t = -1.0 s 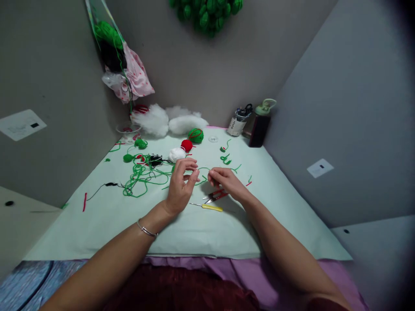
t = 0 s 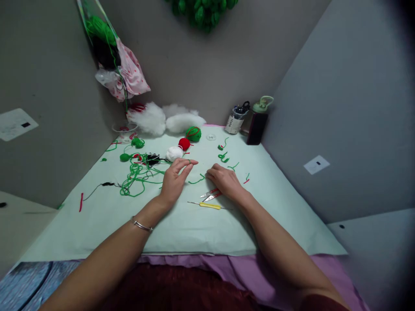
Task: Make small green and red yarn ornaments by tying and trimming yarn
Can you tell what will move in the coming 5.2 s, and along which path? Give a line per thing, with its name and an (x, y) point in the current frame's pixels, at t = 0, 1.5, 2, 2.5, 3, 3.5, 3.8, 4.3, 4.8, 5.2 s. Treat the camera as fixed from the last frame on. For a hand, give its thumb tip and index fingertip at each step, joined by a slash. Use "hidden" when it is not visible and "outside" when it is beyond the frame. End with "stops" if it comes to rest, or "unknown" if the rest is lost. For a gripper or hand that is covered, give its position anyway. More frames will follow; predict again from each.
green yarn strand: (192, 164) (201, 170) (201, 171) (200, 171) (200, 172) (201, 169) (201, 169) (200, 170) (199, 174) (198, 175)
left hand: (192, 165)/(197, 163) (199, 176)/(208, 169) (199, 176)/(207, 168) (199, 178)/(205, 170) (198, 177)/(205, 170) (198, 177)/(206, 169) (198, 177)/(206, 171) (197, 176)/(205, 172) (199, 172)/(197, 170) (199, 172)/(197, 172)
right hand: (210, 176)/(207, 177) (202, 171)/(201, 173) (204, 171)/(200, 173) (203, 172)/(198, 175) (202, 172)/(198, 174) (202, 171)/(201, 176) (202, 171)/(201, 176) (202, 171)/(201, 176) (202, 174)/(200, 177) (202, 175)/(199, 178)

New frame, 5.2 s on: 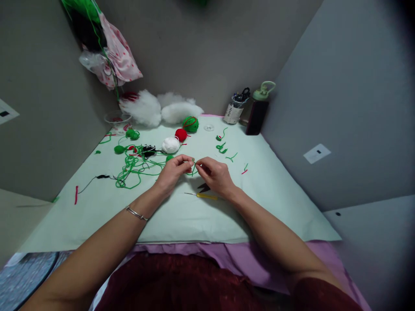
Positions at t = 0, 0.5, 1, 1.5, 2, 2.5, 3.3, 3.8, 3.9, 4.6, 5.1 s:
green yarn strand: (194, 166) (194, 166) (195, 160) (195, 159) (195, 161) (195, 162) (195, 166) (194, 162) (193, 160) (194, 165) (183, 159)
metal yarn needle: hidden hidden (197, 162) (196, 163) (195, 163) hidden hidden (197, 157) (192, 150) (197, 160) (176, 143)
left hand: (196, 163)/(193, 163) (195, 164)/(193, 164) (193, 164)/(189, 165) (194, 161)/(194, 158) (195, 164)/(194, 163) (194, 169)/(192, 169) (195, 161)/(195, 164) (193, 158)/(191, 162) (189, 154)/(187, 158) (196, 160)/(194, 165) (178, 145)/(178, 149)
right hand: (198, 166)/(196, 169) (198, 166)/(195, 169) (201, 164)/(198, 167) (199, 165)/(197, 167) (198, 166)/(196, 168) (203, 162)/(200, 165) (198, 165)/(198, 168) (196, 165)/(196, 167) (198, 164)/(199, 167) (195, 167)/(196, 170) (213, 170)/(212, 174)

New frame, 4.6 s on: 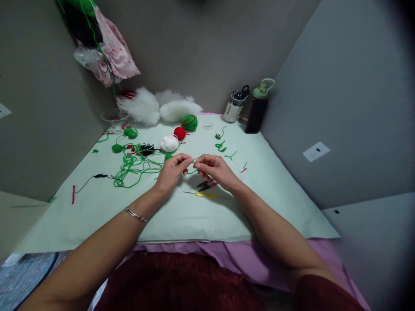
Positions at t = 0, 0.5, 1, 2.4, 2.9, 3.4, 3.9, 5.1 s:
green yarn strand: (193, 163) (182, 158) (180, 158) (178, 147) (205, 162) (208, 164) (219, 172) (197, 174)
metal yarn needle: (196, 159) (175, 141) hidden hidden hidden hidden hidden hidden
left hand: (195, 159)/(193, 164) (177, 144)/(177, 147) (181, 147)/(180, 151) (183, 130)/(182, 135) (204, 159)/(206, 165) (209, 163)/(210, 162) (216, 175)/(215, 185) (209, 170)/(209, 168)
right hand: (194, 166)/(195, 168) (212, 169)/(212, 173) (218, 183)/(215, 182) (200, 166)/(198, 160) (211, 152)/(207, 154) (210, 155)/(206, 158) (228, 146)/(224, 151) (214, 131)/(213, 135)

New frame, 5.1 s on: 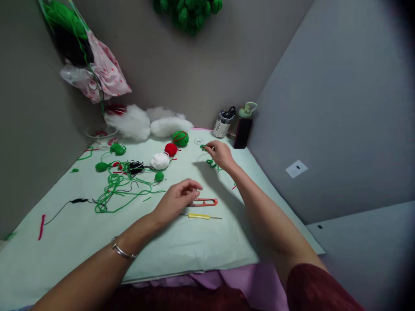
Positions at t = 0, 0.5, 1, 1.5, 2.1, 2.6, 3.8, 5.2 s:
small green and red crocheted ornament: (204, 148) (189, 182) (187, 180) (188, 181) (189, 183) (191, 185) (193, 186) (193, 187)
green yarn strand: (188, 197) (180, 207) (176, 207) (184, 199) (183, 202) (185, 200) (187, 202) (189, 202)
left hand: (201, 192)/(201, 189) (192, 183)/(189, 180) (191, 180)/(186, 179) (193, 183)/(186, 181) (194, 186)/(189, 183) (194, 187)/(189, 184) (197, 190)/(191, 187) (197, 194)/(190, 189)
right hand: (204, 149)/(204, 152) (192, 181)/(192, 187) (194, 180)/(192, 183) (200, 175)/(195, 170) (197, 177)/(193, 177) (198, 176)/(195, 177) (197, 179)/(194, 181) (197, 180)/(190, 177)

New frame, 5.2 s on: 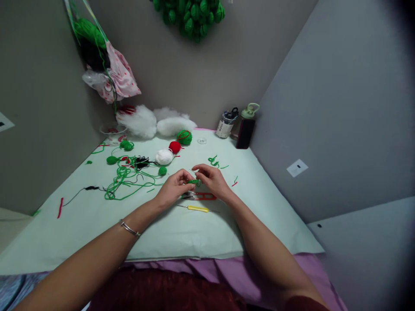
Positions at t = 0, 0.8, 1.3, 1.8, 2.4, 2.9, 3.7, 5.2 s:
small green and red crocheted ornament: (194, 181) (191, 178) (190, 176) (192, 174) (191, 173) (188, 172) (189, 173) (189, 178)
left hand: (196, 186)/(190, 181) (194, 181)/(186, 178) (194, 178)/(188, 176) (193, 175)/(189, 177) (191, 173)/(187, 173) (190, 173)/(187, 172) (190, 175)/(185, 172) (192, 180)/(191, 176)

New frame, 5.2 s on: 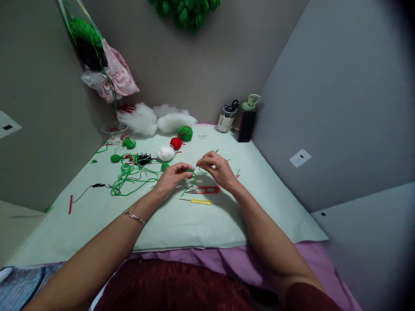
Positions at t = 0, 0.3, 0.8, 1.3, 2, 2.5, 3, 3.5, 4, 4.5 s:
green yarn strand: (187, 188) (186, 188) (186, 189) (185, 190) (193, 179) (204, 171) (199, 175) (192, 179) (188, 183) (189, 183)
left hand: (194, 174)/(193, 170) (194, 173)/(194, 171) (195, 175)/(197, 174) (193, 170)/(189, 170) (192, 171)/(186, 170) (190, 168)/(184, 167) (191, 169)/(187, 167) (193, 170)/(187, 169) stops
right hand: (200, 165)/(196, 167) (201, 165)/(196, 168) (201, 167)/(196, 170) (195, 171)/(187, 168) (197, 163)/(198, 168) (220, 159)/(220, 164) (207, 163)/(201, 156) (195, 170)/(192, 170) (194, 173)/(189, 171) (194, 172)/(193, 166)

